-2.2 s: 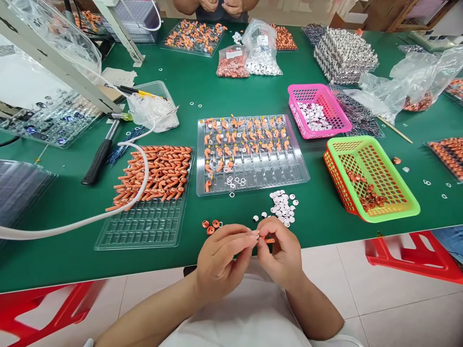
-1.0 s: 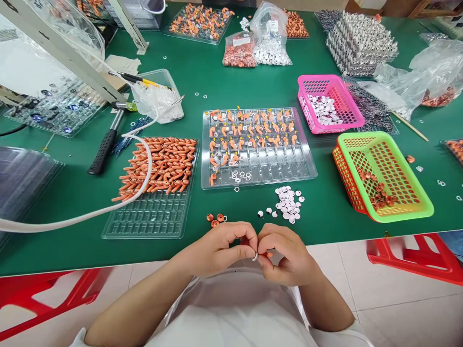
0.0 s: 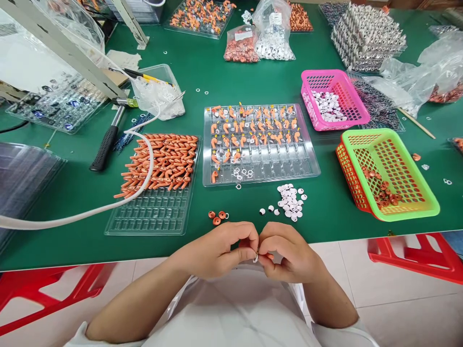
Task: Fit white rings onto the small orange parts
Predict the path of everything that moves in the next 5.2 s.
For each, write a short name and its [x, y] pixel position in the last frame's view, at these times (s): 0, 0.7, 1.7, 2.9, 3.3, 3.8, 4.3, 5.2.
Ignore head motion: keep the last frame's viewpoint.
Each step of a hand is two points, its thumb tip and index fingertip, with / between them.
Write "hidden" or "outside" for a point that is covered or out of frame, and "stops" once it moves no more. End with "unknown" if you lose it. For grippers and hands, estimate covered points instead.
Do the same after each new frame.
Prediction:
small orange earbud-shaped part: [267, 255] [269, 256] [267, 258] [268, 256] [271, 247] [274, 238] [278, 239] [304, 244]
small white ring: [256, 258] [256, 257] [255, 259] [256, 255] [258, 242] [262, 236] [265, 236] [293, 242]
left hand: [254, 251]/[252, 258] [257, 250]/[254, 258] [254, 250]/[253, 260] [251, 246]/[253, 256] [245, 233]/[246, 243] [232, 162]/[235, 162] [242, 165]/[234, 170] [272, 212]/[272, 211]
right hand: [262, 254]/[263, 262] [263, 253]/[261, 259] [262, 253]/[260, 261] [262, 249]/[260, 257] [267, 242]/[264, 248] [268, 237]/[267, 242] [270, 238]/[269, 240] [294, 241]/[297, 245]

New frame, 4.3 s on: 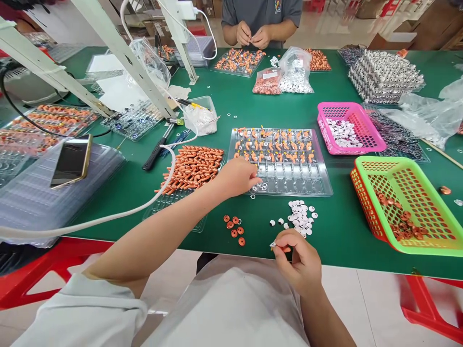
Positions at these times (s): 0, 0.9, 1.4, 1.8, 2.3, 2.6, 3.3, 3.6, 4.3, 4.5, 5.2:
small orange earbud-shaped part: [284, 250] [310, 259] [315, 259] [310, 252] [299, 246] [293, 242] [279, 234] [276, 234] [276, 234] [276, 235] [270, 231]
small white ring: [273, 245] [299, 255] [303, 255] [298, 246] [288, 241] [282, 238] [268, 231] [266, 231] hidden hidden hidden
small white disc: [281, 221] [281, 221] [278, 222] [276, 223] [273, 224] [269, 223] [262, 229] [264, 231] [265, 232] [264, 233] [260, 229]
left hand: [257, 177]/[251, 182] [281, 224]/[281, 224] [280, 225]/[276, 229] [279, 217]/[280, 220] [270, 229]/[278, 222] [264, 234]/[269, 224] [260, 231]/[267, 228] [260, 232]/[268, 231] [261, 232]/[267, 235] [261, 233]/[267, 235] [262, 230]/[262, 230]
right hand: [278, 247]/[276, 248] [301, 255]/[303, 259] [304, 256]/[307, 258] [300, 249]/[302, 251] unknown

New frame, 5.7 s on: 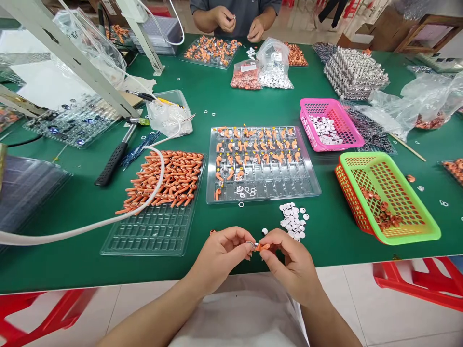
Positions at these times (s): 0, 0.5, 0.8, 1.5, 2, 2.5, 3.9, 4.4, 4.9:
left hand: [256, 244]/[255, 248] [253, 247]/[254, 252] [257, 246]/[257, 247] [259, 251]/[259, 251] [260, 248]/[260, 247] [264, 247]/[263, 248] [254, 246]/[259, 230] [255, 245]/[261, 242] [264, 251]/[264, 246]
right hand: [265, 252]/[261, 249] [262, 252]/[258, 252] [265, 245]/[263, 248] [266, 246]/[262, 232] [266, 252]/[261, 240] [270, 252]/[263, 243] [270, 243]/[264, 244] [265, 245]/[259, 249] [273, 246]/[265, 243]

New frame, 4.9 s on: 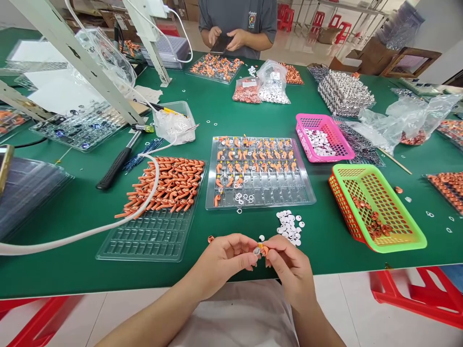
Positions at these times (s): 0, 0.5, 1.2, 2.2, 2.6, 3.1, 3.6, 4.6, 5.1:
small white disc: [257, 252] [255, 255] [253, 259] [255, 255] [260, 252] [266, 244] [265, 245] [261, 244] [261, 247]
round orange cap: hidden hidden hidden [252, 236] [252, 236] [258, 249] stops
left hand: [261, 257]/[261, 252] [255, 262]/[264, 263] [230, 256]/[243, 246] [253, 234]/[254, 235] [254, 240]/[255, 236] [258, 255]/[263, 246] [254, 249]/[261, 245] [257, 247]/[264, 244] [255, 248]/[265, 246]
right hand: [270, 252]/[262, 249] [261, 274]/[260, 256] [261, 261]/[258, 266] [262, 260]/[256, 260] [267, 256]/[264, 258] [270, 244]/[269, 246] [270, 246]/[270, 251] [264, 244]/[267, 250] [262, 244]/[265, 251]

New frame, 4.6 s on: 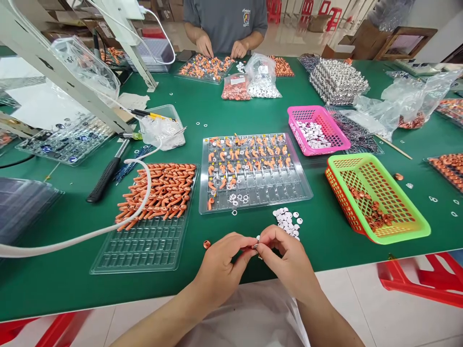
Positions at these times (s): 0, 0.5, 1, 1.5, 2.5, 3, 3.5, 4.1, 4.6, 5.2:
small white disc: [256, 246] [256, 249] [251, 254] [250, 250] [253, 249] [251, 247] [250, 248] [250, 252] stops
round orange cap: [253, 247] [252, 249] [247, 254] [248, 250] [250, 251] [247, 249] [247, 249] [247, 254] stops
left hand: [252, 248]/[259, 246] [250, 250]/[260, 247] [249, 255]/[260, 253] [249, 254]/[252, 248] [248, 254]/[255, 248] [247, 252]/[253, 247] [246, 251]/[251, 247] [248, 257]/[253, 252] stops
right hand: [259, 245]/[262, 251] [257, 245]/[260, 252] [252, 247]/[257, 252] [257, 250]/[252, 247] [260, 251]/[259, 255] [256, 246]/[258, 251] [256, 247]/[258, 252] [255, 250]/[256, 255] [255, 253]/[257, 256] [259, 253]/[255, 259]

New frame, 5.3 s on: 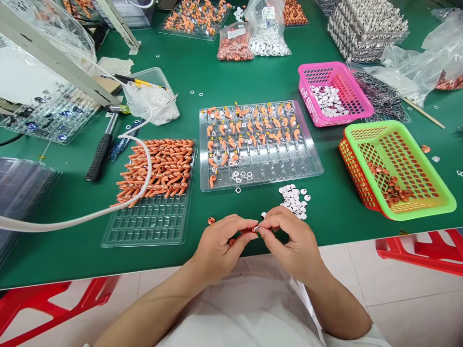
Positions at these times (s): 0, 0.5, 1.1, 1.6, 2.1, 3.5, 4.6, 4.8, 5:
right hand: [265, 229]/[261, 234] [265, 226]/[262, 231] [262, 226]/[263, 231] [261, 225]/[259, 228] [260, 227]/[261, 231] [253, 231]/[258, 235] [260, 235]/[253, 228] [259, 234]/[254, 229] [258, 237]/[253, 233]

